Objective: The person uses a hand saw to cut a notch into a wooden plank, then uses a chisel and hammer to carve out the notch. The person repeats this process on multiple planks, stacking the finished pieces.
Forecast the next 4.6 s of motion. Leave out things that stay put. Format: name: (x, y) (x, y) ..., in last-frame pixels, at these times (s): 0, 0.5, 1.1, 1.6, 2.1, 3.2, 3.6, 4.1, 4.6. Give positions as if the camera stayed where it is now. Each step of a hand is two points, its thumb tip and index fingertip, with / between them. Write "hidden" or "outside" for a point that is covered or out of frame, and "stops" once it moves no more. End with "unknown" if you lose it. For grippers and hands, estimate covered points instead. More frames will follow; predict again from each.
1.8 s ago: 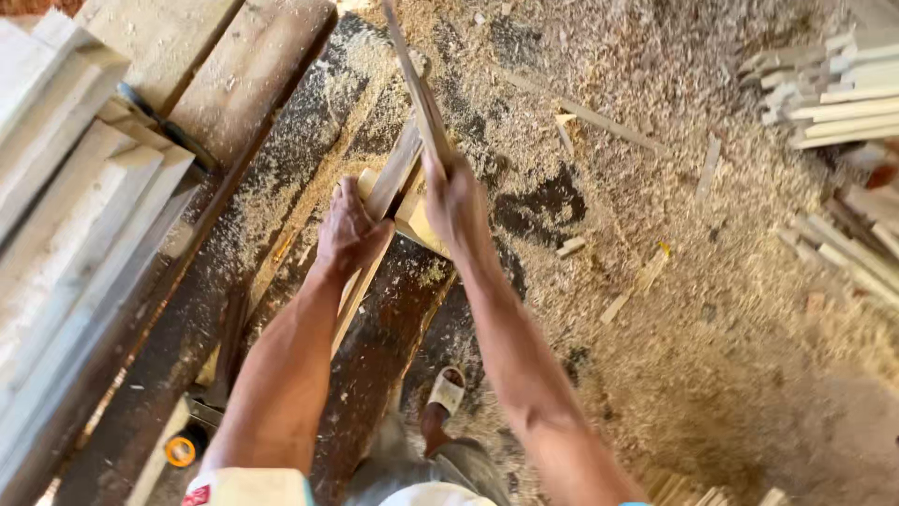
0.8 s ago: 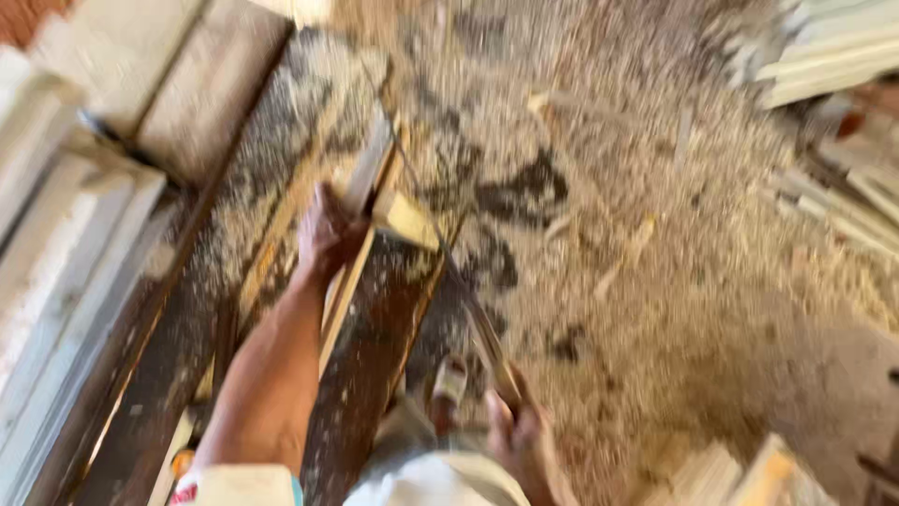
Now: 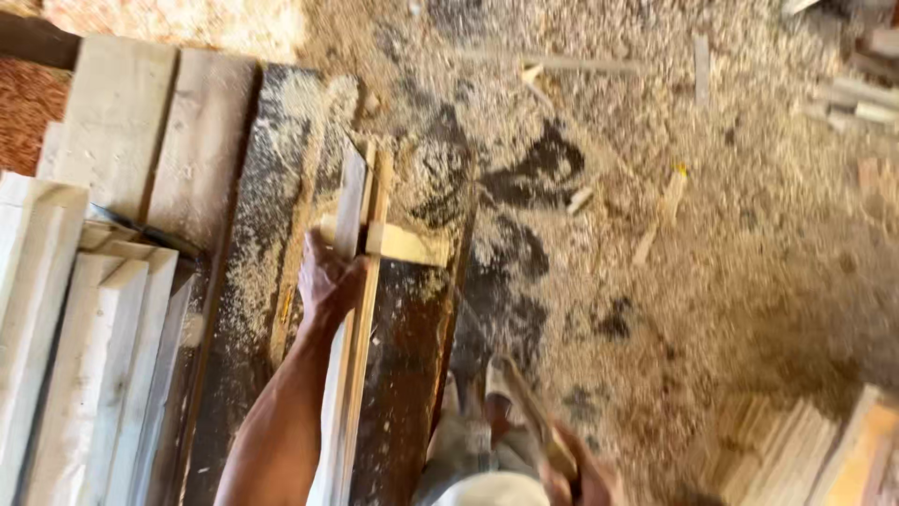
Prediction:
hand saw with wooden handle: (457, 298) (421, 238) (381, 186) (329, 133) (417, 225) (433, 282) (351, 120) (443, 274) (450, 259)
long pale rabbeted wooden plank: (341, 358) (343, 347) (342, 346) (343, 363) (340, 328) (348, 372) (347, 336) (345, 344) (345, 322)
left hand: (365, 241)/(330, 227) (360, 235)/(302, 214) (363, 228)/(298, 198) (362, 239)/(297, 213) (364, 235)/(300, 209) (369, 256)/(312, 231) (366, 242)/(318, 214) (365, 239)/(300, 226) (365, 229)/(306, 211)
right hand: (525, 402)/(529, 359) (480, 346)/(477, 316) (433, 283)/(437, 270) (380, 195)/(378, 206) (476, 308)/(469, 284) (491, 386)/(490, 344) (400, 205)/(400, 213) (527, 377)/(523, 355) (507, 354)/(504, 315)

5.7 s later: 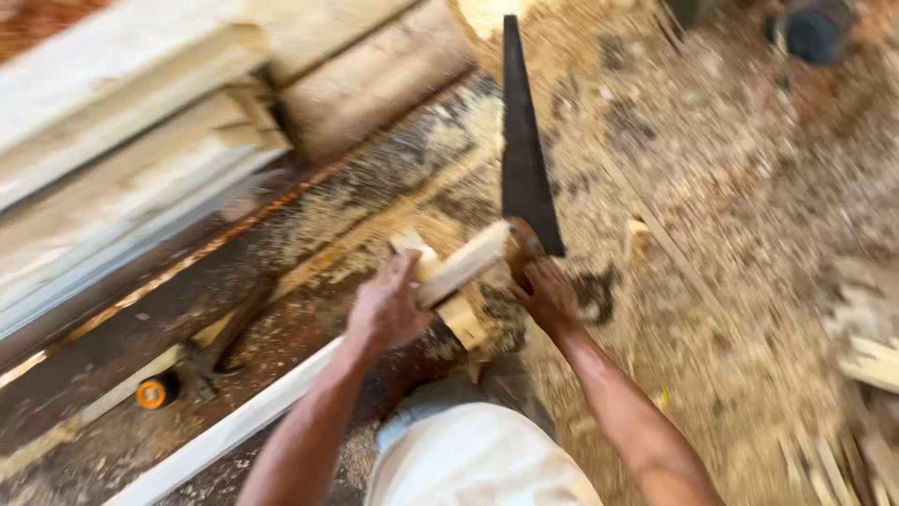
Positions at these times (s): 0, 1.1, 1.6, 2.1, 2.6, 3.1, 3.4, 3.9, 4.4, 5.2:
hand saw with wooden handle: (525, 169) (468, 155) (468, 155) (468, 155) (495, 147) (582, 148) (618, 139) (750, 108) (633, 177) (620, 267)
long pale rabbeted wooden plank: (302, 382) (276, 403) (324, 382) (282, 389) (295, 382) (304, 377) (314, 379) (344, 368) (343, 378) (377, 356)
left hand: (425, 316)/(412, 255) (348, 433)/(249, 412) (278, 410)/(275, 369) (292, 415)/(288, 367) (275, 404)/(284, 356) (289, 402)/(292, 368) (383, 322)/(324, 292) (441, 236)/(410, 233) (479, 254)/(415, 254) (479, 242)/(407, 250)
right hand: (507, 290)/(524, 278) (503, 338)/(484, 291) (525, 294)/(532, 308) (518, 226)/(517, 251) (519, 264)/(523, 257) (616, 260)/(622, 260) (686, 251)/(686, 252) (843, 250)/(844, 236) (830, 251)/(778, 211) (800, 298)/(739, 263)

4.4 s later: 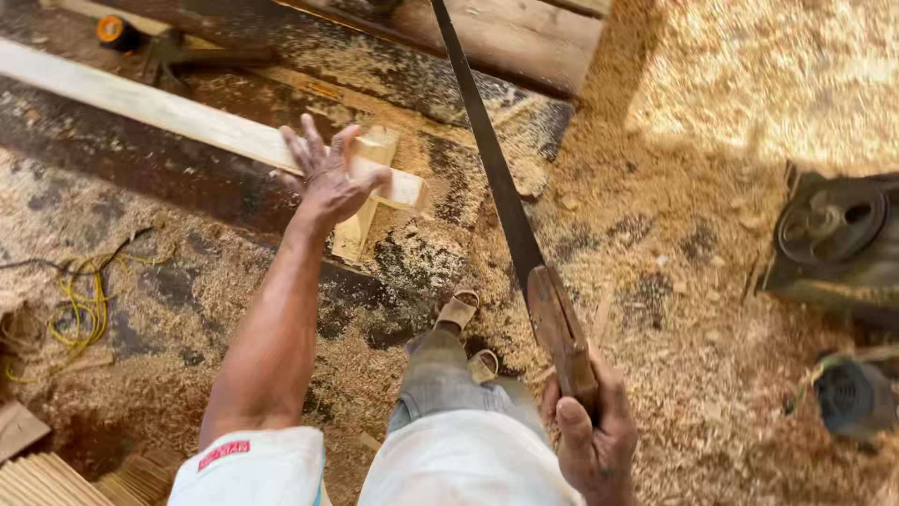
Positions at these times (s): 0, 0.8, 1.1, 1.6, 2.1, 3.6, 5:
hand saw with wooden handle: (506, 197) (443, 271) (445, 276) (450, 280) (468, 314) (400, 191) (416, 207)
long pale rabbeted wooden plank: (190, 121) (238, 149) (240, 144) (235, 148) (232, 142) (219, 137) (254, 147)
left hand: (390, 178)/(355, 132) (400, 171)/(356, 127) (397, 165)/(354, 124) (399, 165)/(352, 124) (398, 169)/(355, 129) (383, 222)/(324, 129) (343, 195)/(320, 130)
right hand: (566, 407)/(579, 351) (525, 436)/(529, 377) (520, 417)/(522, 362) (527, 423)/(523, 371) (545, 457)/(542, 402) (450, 333)/(466, 280) (463, 314)/(462, 317)

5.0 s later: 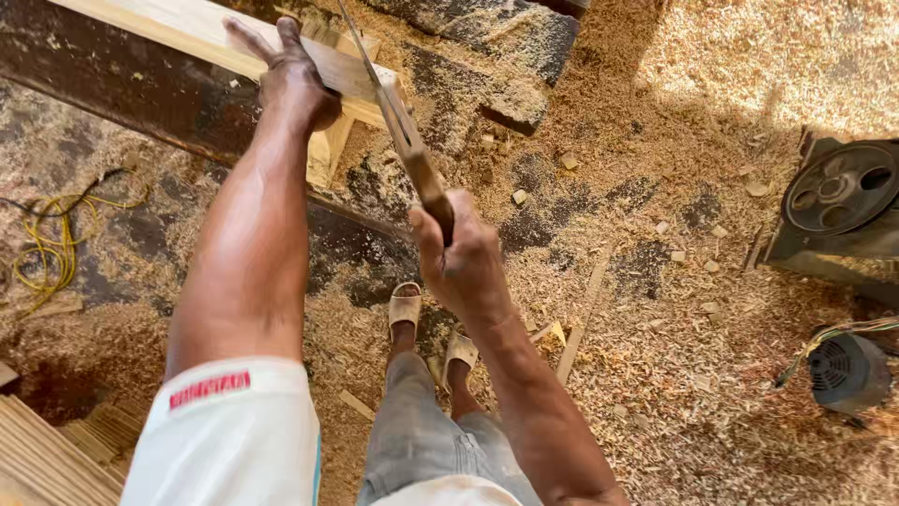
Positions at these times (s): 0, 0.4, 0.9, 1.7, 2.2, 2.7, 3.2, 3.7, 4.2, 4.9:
hand saw with wooden handle: (377, 84) (444, 233) (468, 273) (424, 158) (470, 288) (457, 255) (375, 86) (339, 20) (453, 236) (422, 138)
long pale rabbeted wooden plank: (197, 28) (170, 20) outside outside (174, 21) outside (211, 40) (191, 30) (171, 17) (214, 3)
left hand: (306, 103)/(278, 18) (297, 29)/(229, 23) (299, 47)/outside (321, 63)/outside (319, 111)/(283, 39) (301, 28)/outside (323, 88)/(278, 18) (304, 74)/(282, 2) (312, 61)/(248, 14) (324, 59)/(269, 5)
right hand: (429, 221)/(430, 231) (479, 338)/(484, 338) (508, 426)/(506, 401) (448, 259)/(451, 261) (503, 415)/(502, 389) (501, 396)/(508, 382) (432, 236)/(433, 245) (395, 153)/(399, 169) (490, 354)/(491, 326) (448, 255)/(450, 264)

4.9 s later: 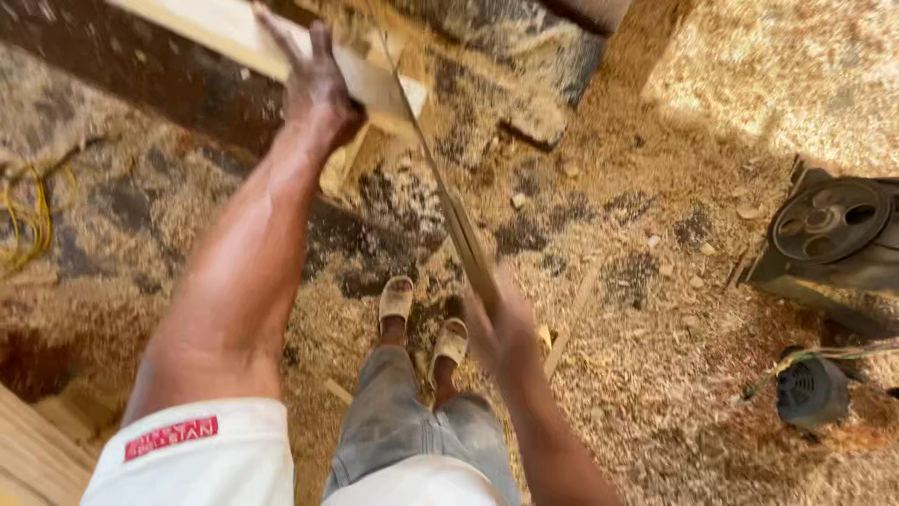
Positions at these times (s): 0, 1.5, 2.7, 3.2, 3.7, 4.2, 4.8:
hand saw with wooden handle: (435, 176) (384, 96) (378, 66) (425, 151) (478, 320) (458, 270) (439, 216)
long pale rabbeted wooden plank: (218, 28) (237, 78) (181, 44) (177, 21) (172, 40) (169, 28) (165, 43)
left hand: (330, 84)/(274, 29) (321, 149)/(289, 69) (313, 94)/(295, 13) (335, 68)/(282, 25) (320, 75)/(256, 49) (351, 107)/(306, 41) (354, 38)/outside
right hand: (462, 295)/(462, 302) (429, 237)/(430, 246) (419, 186)/(425, 196) (462, 303)/(467, 292) (551, 478)/(553, 469) (523, 452)/(521, 437) (495, 371)/(498, 350)

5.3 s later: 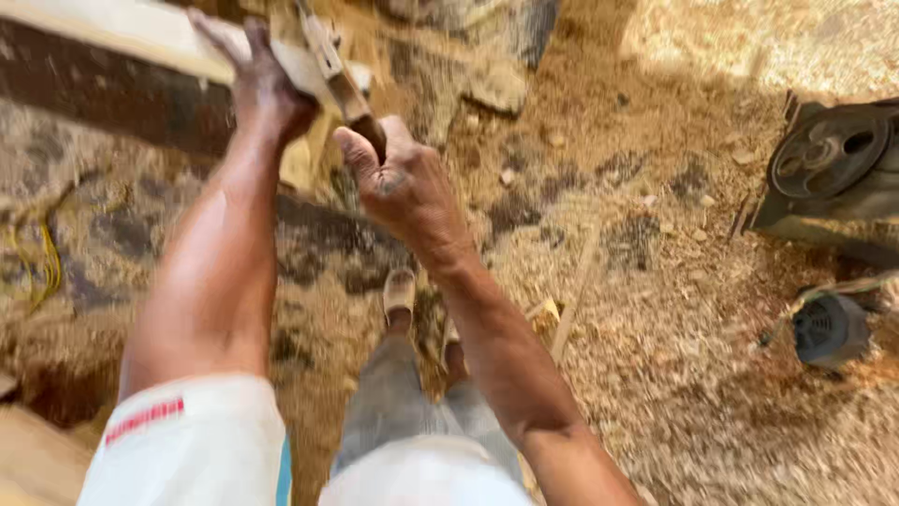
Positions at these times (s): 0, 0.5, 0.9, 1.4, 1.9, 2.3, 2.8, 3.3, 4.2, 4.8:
hand saw with wooden handle: (312, 28) (366, 79) (448, 260) (360, 114) (326, 19) (453, 263) (447, 258) (377, 47) outside outside
long pale rabbeted wooden plank: (148, 31) outside (145, 1) (127, 17) (127, 6) (121, 12) (106, 10) outside outside (96, 8)
left hand: (295, 120)/(255, 48) (302, 67)/(250, 7) (305, 113)/(259, 26) (307, 61)/outside (300, 90)/(238, 11) (290, 45)/(235, 13) (288, 25)/outside (302, 76)/(262, 7) (296, 93)/outside (227, 362)/(209, 369)
right hand: (377, 168)/(381, 177) (416, 225)/(417, 221) (518, 448)/(520, 425) (431, 288)/(433, 277) (376, 155)/(381, 166) (528, 435)/(527, 404) (526, 423)/(527, 424) (452, 224)/(452, 236) (401, 101)/(369, 73) (416, 135)/(433, 90)

